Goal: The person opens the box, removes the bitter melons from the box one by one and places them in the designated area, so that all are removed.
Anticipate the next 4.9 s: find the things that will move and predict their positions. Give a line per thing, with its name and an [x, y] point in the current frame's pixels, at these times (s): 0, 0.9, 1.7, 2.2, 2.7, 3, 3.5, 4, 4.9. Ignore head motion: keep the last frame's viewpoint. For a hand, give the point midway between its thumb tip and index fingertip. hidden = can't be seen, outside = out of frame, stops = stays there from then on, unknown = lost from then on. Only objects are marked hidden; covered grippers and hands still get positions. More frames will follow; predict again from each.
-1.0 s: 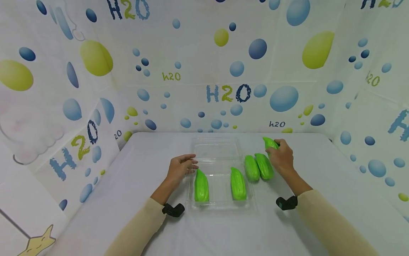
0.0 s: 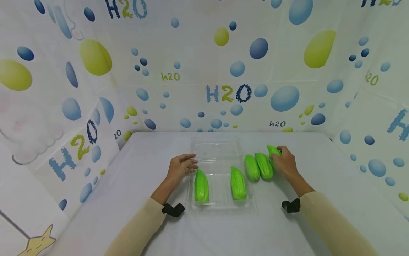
right hand: [270, 151] [269, 153] [271, 151] [271, 148] [260, 148] [252, 148] [242, 153] [233, 162] [225, 175]

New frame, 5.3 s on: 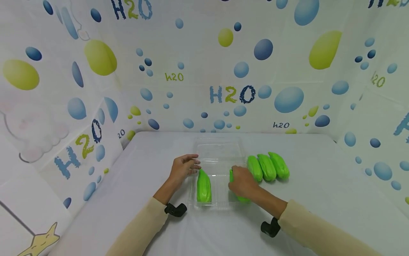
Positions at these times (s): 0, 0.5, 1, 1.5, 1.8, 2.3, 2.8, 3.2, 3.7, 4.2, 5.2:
green bitter melon: [239, 186] [238, 186] [236, 187] [234, 187] [233, 186] [236, 172] [245, 161] [258, 155] [273, 151] [286, 151] [290, 162]
right hand: [227, 180] [225, 181] [220, 180] [217, 182] [218, 178] [221, 166] [232, 155] [247, 149] [263, 145] [276, 145] [280, 152]

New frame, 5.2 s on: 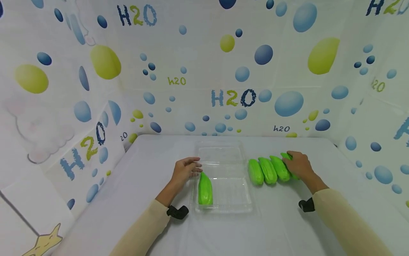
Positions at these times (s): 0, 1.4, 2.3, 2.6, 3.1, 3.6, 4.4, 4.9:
right hand: [281, 155] [284, 154] [252, 154] [236, 158] [220, 165] [203, 178] [200, 180] [195, 184]

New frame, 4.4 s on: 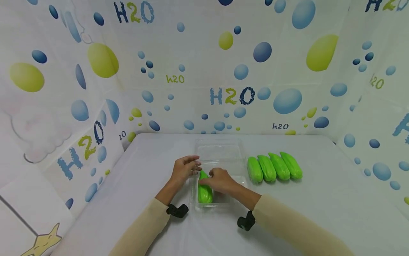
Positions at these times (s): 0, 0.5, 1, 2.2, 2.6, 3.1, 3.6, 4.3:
green bitter melon: [204, 188] [203, 188] [205, 187] [220, 176] [227, 171] [239, 161] [254, 156] [269, 151]
right hand: [199, 178] [195, 183] [197, 180] [208, 169] [216, 163] [229, 152] [244, 147] [260, 144]

